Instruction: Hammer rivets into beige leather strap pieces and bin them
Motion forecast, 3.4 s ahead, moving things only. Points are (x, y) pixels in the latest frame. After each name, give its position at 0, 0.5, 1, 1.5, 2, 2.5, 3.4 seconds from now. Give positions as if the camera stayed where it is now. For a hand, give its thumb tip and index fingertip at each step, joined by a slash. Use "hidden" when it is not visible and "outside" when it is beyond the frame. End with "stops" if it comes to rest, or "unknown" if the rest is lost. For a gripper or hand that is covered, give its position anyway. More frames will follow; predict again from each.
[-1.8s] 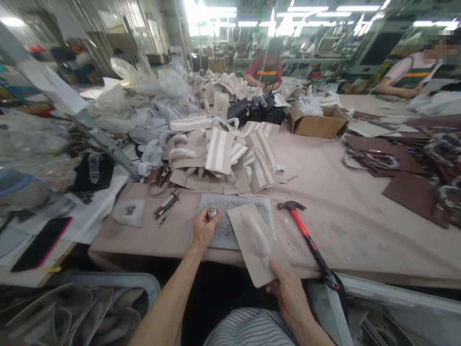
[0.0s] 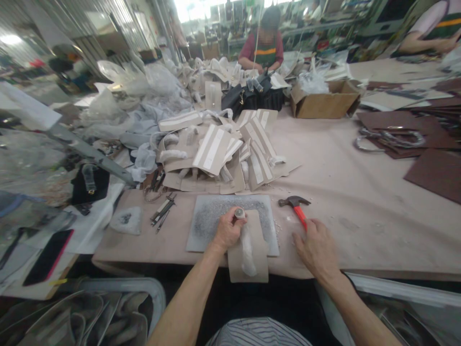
red and black claw hammer: (305, 224) (306, 218) (328, 201) (301, 219) (312, 231) (312, 231) (307, 226)
metal punch tool: (239, 213) (243, 215) (243, 215) (242, 216) (226, 205) (232, 205) (247, 210)
left hand: (245, 219)/(245, 215) (246, 221)/(248, 216) (245, 221)/(248, 215) (246, 222)/(247, 218) (235, 204)/(232, 206) (243, 209)/(238, 201) (253, 217)/(253, 214)
right hand: (296, 231)/(301, 223) (296, 221)/(301, 235) (301, 217)/(300, 225) (303, 223)/(305, 233) (246, 252)/(243, 248) (249, 240)/(249, 228) (306, 232)/(306, 233)

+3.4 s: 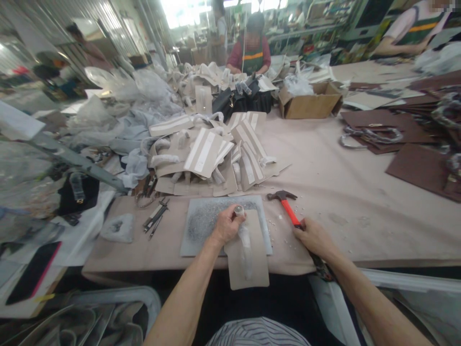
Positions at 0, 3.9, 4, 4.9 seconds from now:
red and black claw hammer: (296, 223) hidden (281, 216) (281, 216)
metal punch tool: (238, 210) hidden hidden (214, 219)

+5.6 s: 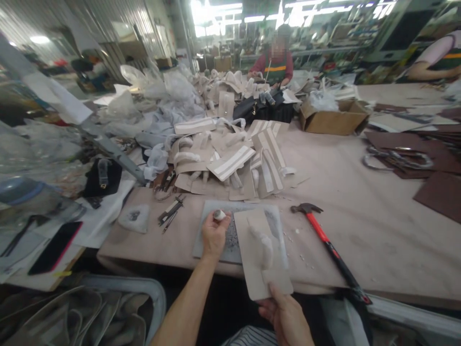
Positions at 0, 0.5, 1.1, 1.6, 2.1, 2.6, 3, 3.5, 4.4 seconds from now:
red and black claw hammer: (325, 240) (325, 240) (326, 238) (330, 222) (348, 209) (310, 233) (319, 243) (319, 243) (314, 240)
metal punch tool: (218, 215) (242, 210) (245, 211) (251, 214) (251, 217) (251, 216) (246, 210) (237, 208) (248, 214)
left hand: (229, 216)/(225, 212) (252, 214)/(248, 209) (253, 216)/(251, 211) (255, 222)/(256, 219) (255, 222)/(256, 220) (255, 223)/(257, 219) (255, 215)/(251, 213) (248, 210)/(242, 203) (257, 219)/(254, 216)
right hand: (267, 280)/(264, 284) (261, 305)/(260, 325) (324, 242)/(327, 243) (313, 225)/(315, 238) (324, 216)/(321, 225) (310, 238)/(312, 245) (256, 263)/(250, 261) (259, 241)/(261, 233) (316, 247)/(319, 245)

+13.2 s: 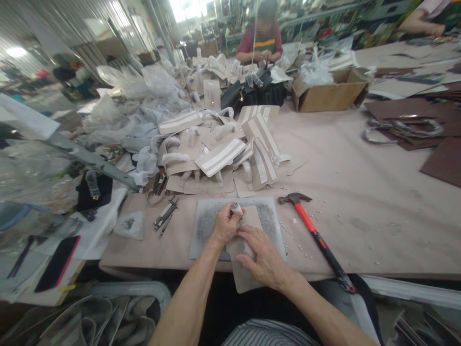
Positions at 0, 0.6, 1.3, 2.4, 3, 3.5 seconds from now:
red and black claw hammer: (314, 231) (313, 234) (300, 201) (317, 236) (317, 236) (313, 231)
metal punch tool: (235, 209) (239, 211) (239, 211) (209, 197) (241, 202) (242, 203)
beige leather panel with handle: (246, 248) (249, 252) (249, 252) (241, 247) (258, 246) (259, 246)
left hand: (241, 213)/(241, 210) (242, 216)/(244, 212) (243, 218)/(245, 214) (219, 197)/(218, 198) (250, 206)/(247, 203) (249, 208)/(249, 206)
right hand: (239, 255)/(237, 234) (301, 230)/(307, 235) (288, 204)/(290, 215) (252, 233)/(248, 230) (251, 233)/(253, 229) (312, 231)/(313, 234)

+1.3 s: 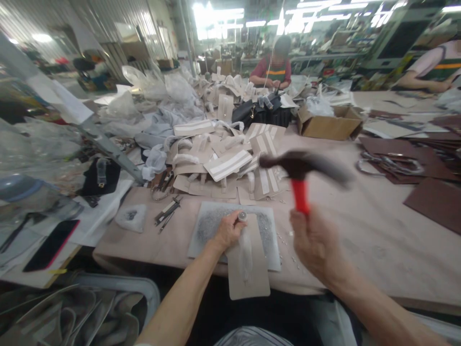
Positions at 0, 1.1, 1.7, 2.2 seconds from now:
red and black claw hammer: (303, 210) (312, 247) (312, 247) (307, 244)
metal punch tool: (241, 216) (217, 198) (245, 208) (245, 209)
beige leather panel with handle: (247, 256) (240, 249) (256, 252) (257, 252)
left hand: (244, 223)/(246, 219) (226, 200)/(225, 200) (252, 213)/(249, 210) (251, 215)/(251, 213)
right hand: (293, 211)/(292, 222) (253, 237)/(248, 234) (251, 238)/(252, 235) (306, 244)/(307, 248)

